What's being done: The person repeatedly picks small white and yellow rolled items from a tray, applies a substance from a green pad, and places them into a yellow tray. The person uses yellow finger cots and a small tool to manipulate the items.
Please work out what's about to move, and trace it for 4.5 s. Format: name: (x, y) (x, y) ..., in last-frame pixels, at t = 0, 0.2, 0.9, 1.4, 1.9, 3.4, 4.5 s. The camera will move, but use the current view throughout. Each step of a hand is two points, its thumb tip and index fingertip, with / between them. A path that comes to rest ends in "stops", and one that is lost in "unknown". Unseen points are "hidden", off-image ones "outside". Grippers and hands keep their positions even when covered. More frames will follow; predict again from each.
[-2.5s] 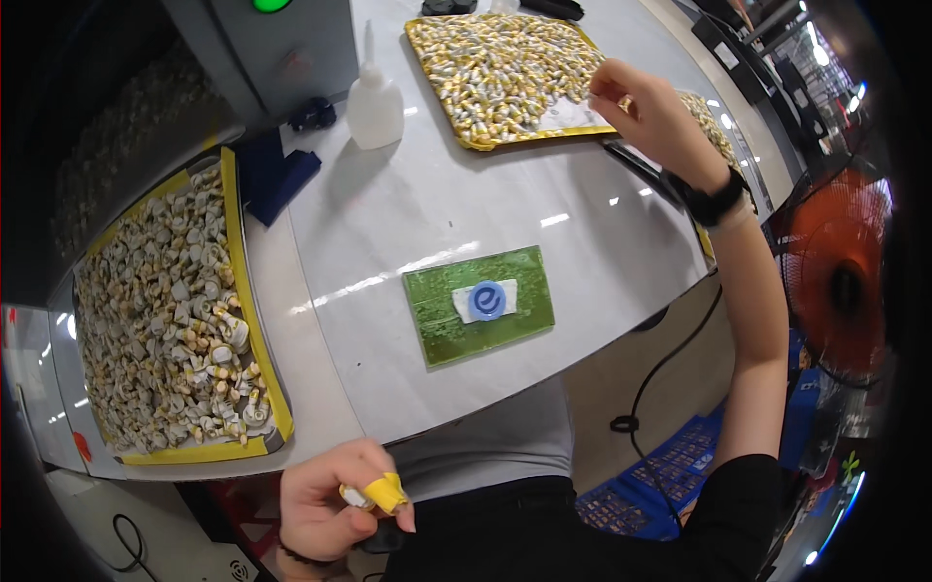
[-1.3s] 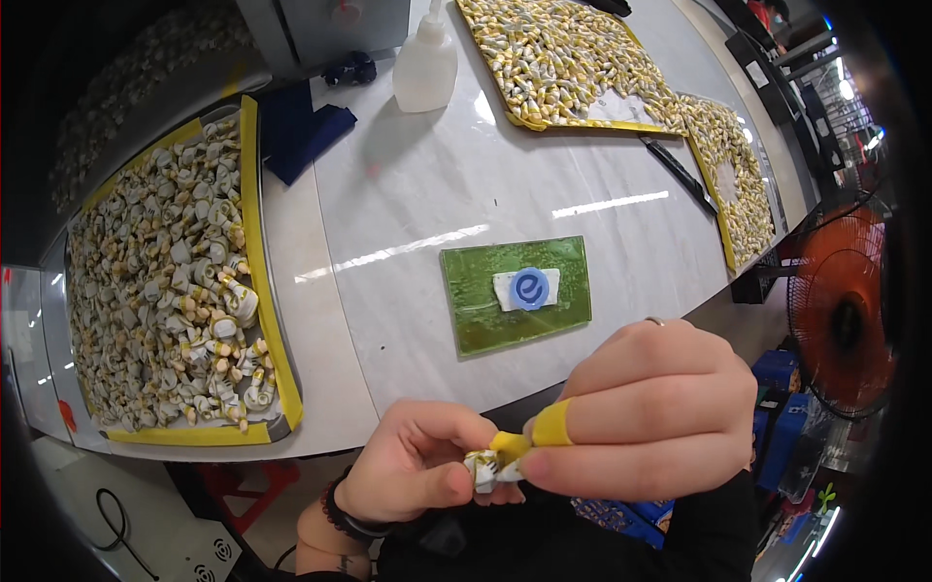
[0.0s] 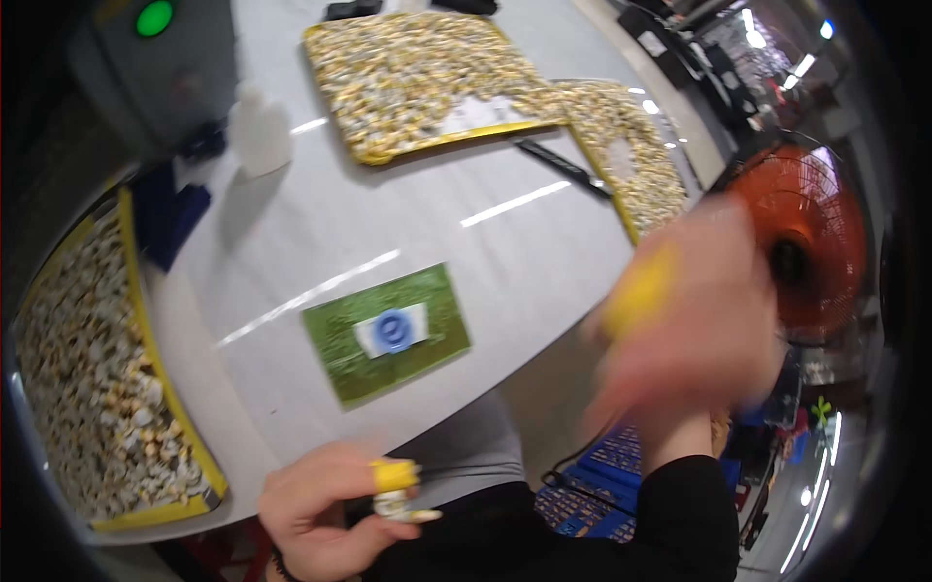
white and yellow figurine body: (390, 505) (370, 493) (382, 497) (379, 505) (409, 520) (433, 532) (421, 506)
small white and yellow figurine limb: (424, 515) (393, 505) (409, 509) (408, 518) (445, 524) (468, 531) (440, 530)
small white and yellow figurine limb: hidden hidden hidden hidden (438, 498) (438, 512) (431, 519)
left hand: (424, 519)/(398, 471) (396, 522)/(382, 458) (407, 512)/(385, 466) (405, 528)/(376, 478) (437, 521)/(396, 495) (457, 531)/(411, 515) (424, 519)/(413, 485)
right hand: (622, 294)/(627, 268) (655, 134)/(655, 111) (583, 211)/(572, 193) (451, 331)/(425, 325) (459, 475)/(439, 477) (439, 508)/(462, 503) (438, 523)/(437, 507)

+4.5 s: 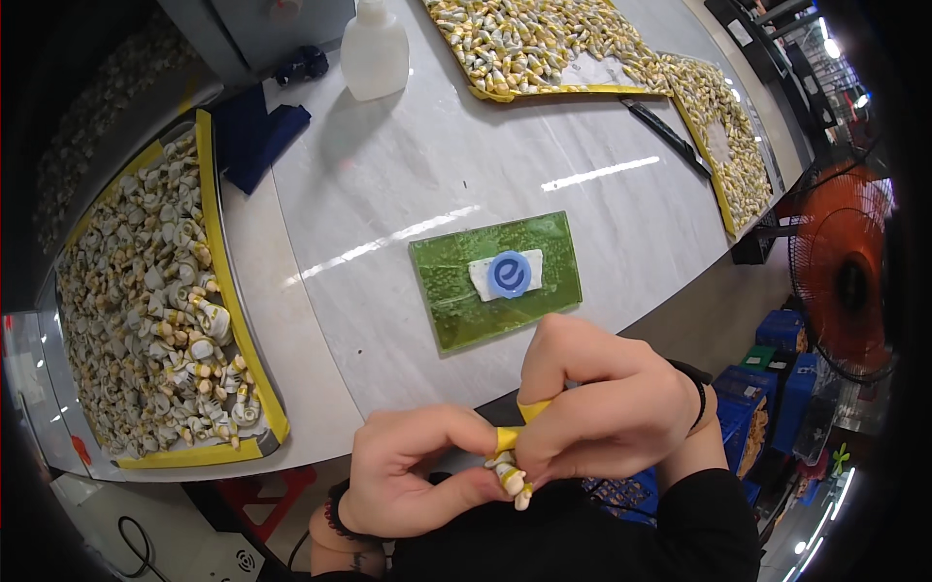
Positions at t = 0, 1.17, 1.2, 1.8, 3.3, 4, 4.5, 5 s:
white and yellow figurine body: hidden hidden hidden hidden (475, 468) (502, 482) (510, 485) (442, 471)
small white and yellow figurine limb: hidden hidden hidden hidden (535, 453) (531, 484) (528, 503) (457, 488)
left hand: (503, 482)/(497, 444) (155, 77)/(149, 60) (149, 79)/(145, 62) outside (449, 499)/(476, 453) (483, 486)/(509, 459) (529, 504)/(509, 457) (460, 511)/(449, 435)
right hand: (521, 488)/(529, 470) (638, 399)/(653, 378) (643, 395)/(658, 374) (641, 72)/(640, 63) (556, 416)/(556, 415) (535, 465)/(512, 464) (563, 472)/(545, 491) (779, 121)/(779, 107)

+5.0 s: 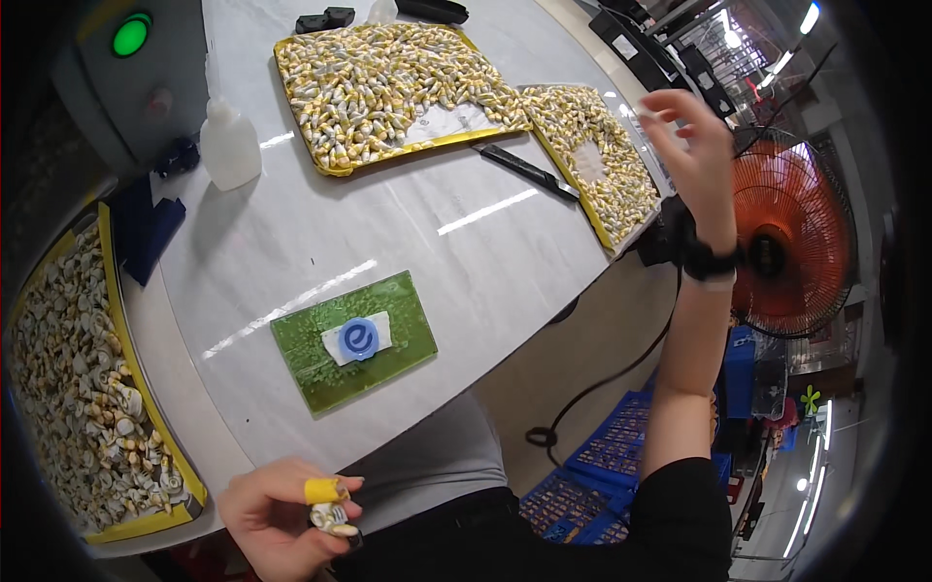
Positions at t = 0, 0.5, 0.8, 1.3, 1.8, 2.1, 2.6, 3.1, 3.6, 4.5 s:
white and yellow figurine body: (328, 517) (327, 510) (329, 504) (317, 498) (370, 524) (383, 532) (373, 509) (385, 531) (393, 522) (348, 566)
small white and yellow figurine limb: (345, 531) (347, 522) (352, 517) (342, 508) (403, 527) (416, 533) (402, 529) (406, 554) (421, 544) outside
small white and yellow figurine limb: hidden hidden (442, 318) (411, 409) (378, 509) (375, 517) (378, 509) (392, 544) (409, 531) (364, 579)
left hand: (349, 550)/(330, 486) (343, 536)/(326, 482) (354, 531)/(326, 476) (348, 535)/(313, 471) (407, 531)/(360, 502) (410, 529)/(361, 520) (402, 506)/(361, 488) (397, 544)/(394, 511) (405, 540)/(394, 501) (345, 569)/(324, 543)
right hand: (650, 128)/(649, 114) (610, 148)/(611, 143) (477, 292)/(451, 284) (405, 344)/(380, 343) (398, 497)/(385, 500) (389, 513)/(387, 508) (388, 510)/(385, 502) (408, 536)/(398, 524) (400, 519)/(406, 513) (428, 534)/(396, 507)

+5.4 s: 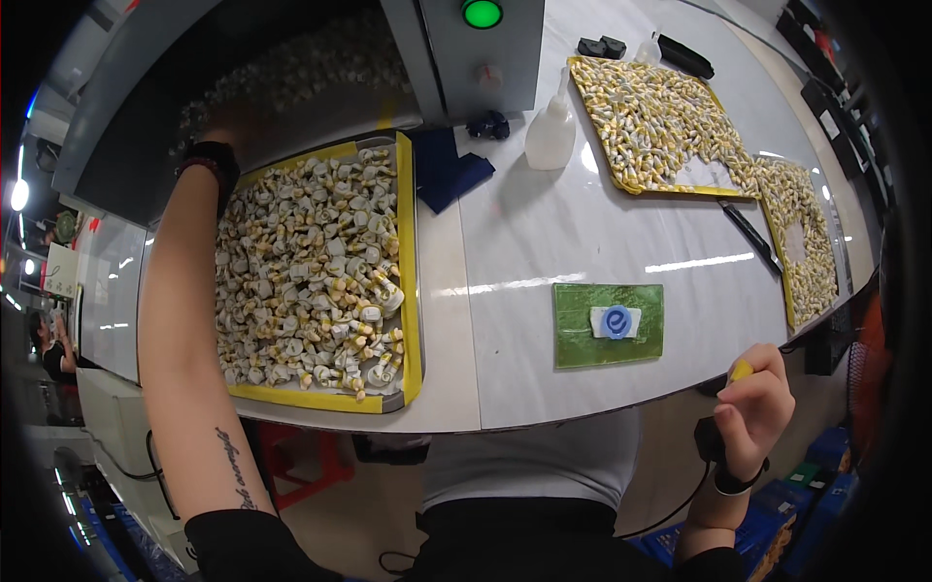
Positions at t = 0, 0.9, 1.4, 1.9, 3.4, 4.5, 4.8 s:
white and yellow figurine body: hidden (526, 462) (513, 457) (523, 459) (558, 466) (523, 463) (522, 466)
small white and yellow figurine limb: hidden (696, 148) hidden hidden (574, 471) (542, 472) (543, 475)
left hand: (249, 124)/(246, 105) (516, 481)/(532, 449) (481, 466)/(537, 439) (505, 473)/(538, 440) (563, 485)/(559, 443) (535, 477)/(527, 442) (547, 481)/(526, 445)
right hand: (713, 409)/(724, 396) (701, 155)/(700, 141) (721, 155)/(716, 150) (652, 334)/(639, 324) (604, 466)/(597, 456) (805, 249)/(805, 244) (726, 321)/(718, 301)

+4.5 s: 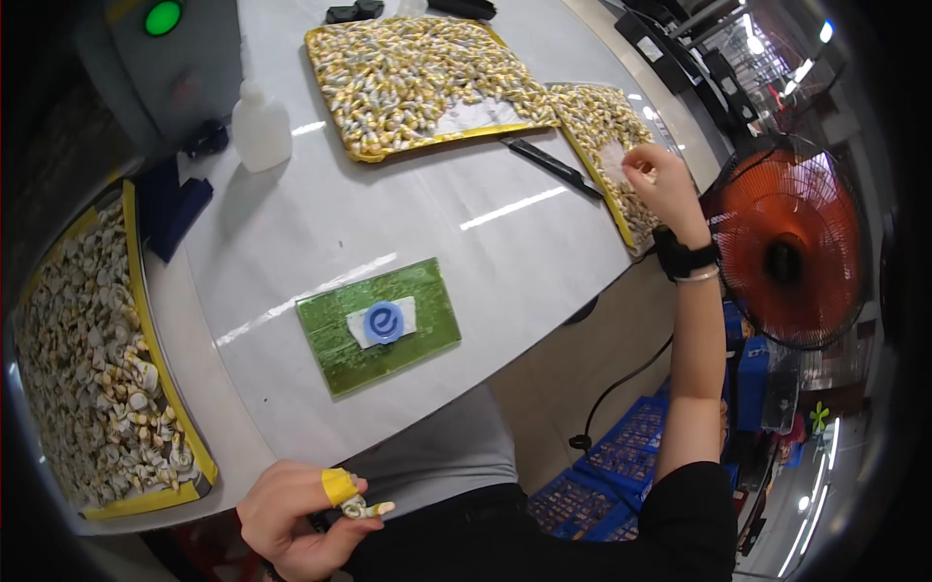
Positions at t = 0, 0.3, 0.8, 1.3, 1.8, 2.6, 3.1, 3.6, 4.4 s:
white and yellow figurine body: (354, 506) (356, 509) (350, 499) (347, 504) (402, 510) (415, 521) (413, 517) (382, 480) (419, 502)
small white and yellow figurine limb: (380, 509) (384, 512) (379, 503) (377, 509) (438, 515) (449, 526) (447, 522) (384, 501) (441, 522)
left hand: (376, 516)/(346, 485) (391, 515)/(349, 486) (382, 507)/(341, 477) (394, 533)/(335, 480) (429, 517)/(399, 475) (438, 526)/(411, 491) (432, 516)/(399, 494) (408, 487)/(378, 453) (431, 514)/(409, 486)
right hand: (633, 170)/(632, 165) (538, 278)/(517, 261) (450, 319)/(426, 313) (441, 362)/(427, 356) (450, 483)/(421, 472) (436, 489)/(423, 483) (426, 489)/(427, 484) (429, 485)/(418, 464) (427, 501)/(431, 489)

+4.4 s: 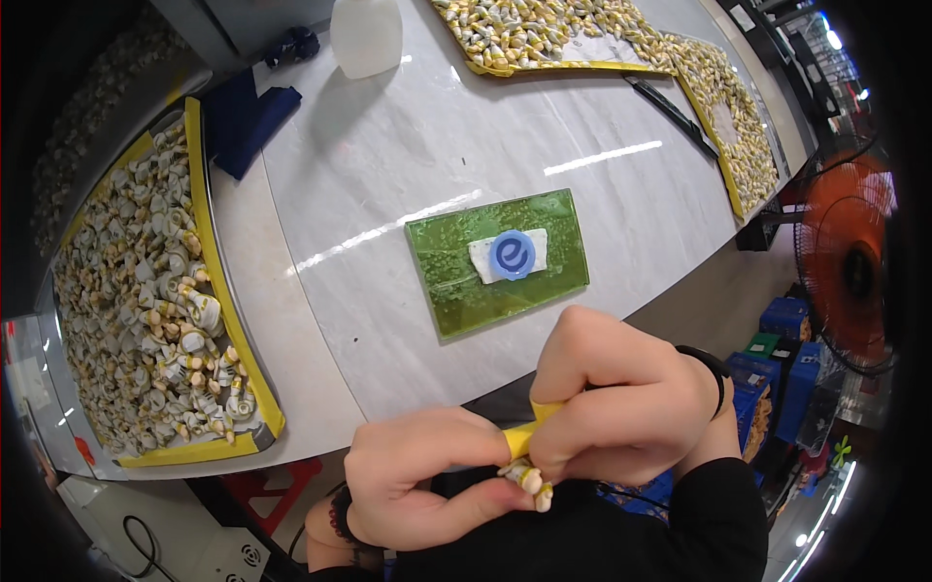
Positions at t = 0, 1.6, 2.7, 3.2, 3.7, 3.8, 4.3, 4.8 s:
left hand: (529, 486)/(511, 453) (517, 479)/(502, 442) (161, 376)/(138, 312) (114, 370)/(83, 319) (123, 339)/(83, 267) (60, 283)/(41, 235) (82, 172)/(75, 153) (149, 67)/(157, 33)
right hand: (531, 473)/(545, 462) (539, 476)/(535, 462) (585, 433)/(590, 399) (594, 381)/(601, 361) (595, 350)/(596, 334) (595, 350)/(597, 334) (581, 346)/(585, 331) (570, 342)/(578, 331)

